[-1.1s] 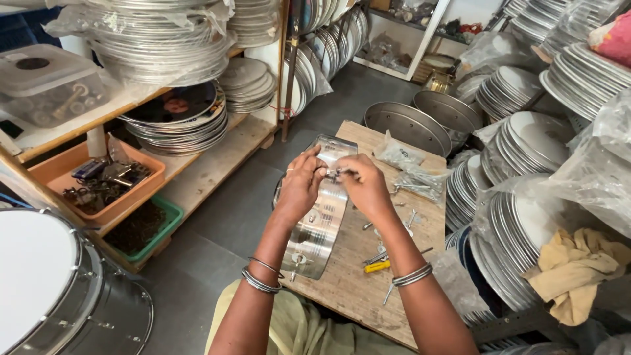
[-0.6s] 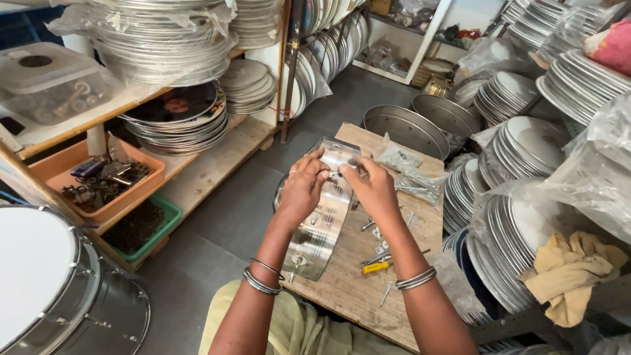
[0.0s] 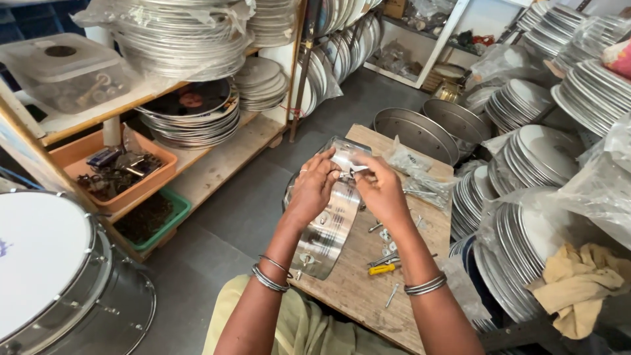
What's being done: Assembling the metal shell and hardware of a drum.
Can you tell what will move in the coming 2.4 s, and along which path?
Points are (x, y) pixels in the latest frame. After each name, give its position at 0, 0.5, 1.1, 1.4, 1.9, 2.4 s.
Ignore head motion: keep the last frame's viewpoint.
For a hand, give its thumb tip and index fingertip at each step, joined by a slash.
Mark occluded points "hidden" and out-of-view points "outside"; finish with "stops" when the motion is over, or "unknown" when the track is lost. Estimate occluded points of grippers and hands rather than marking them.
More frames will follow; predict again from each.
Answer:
right hand: (354, 175)/(352, 160) (348, 173)/(352, 172) (353, 171)/(353, 173) (360, 170)/(360, 165) (354, 174)/(351, 180) (362, 172)/(356, 166)

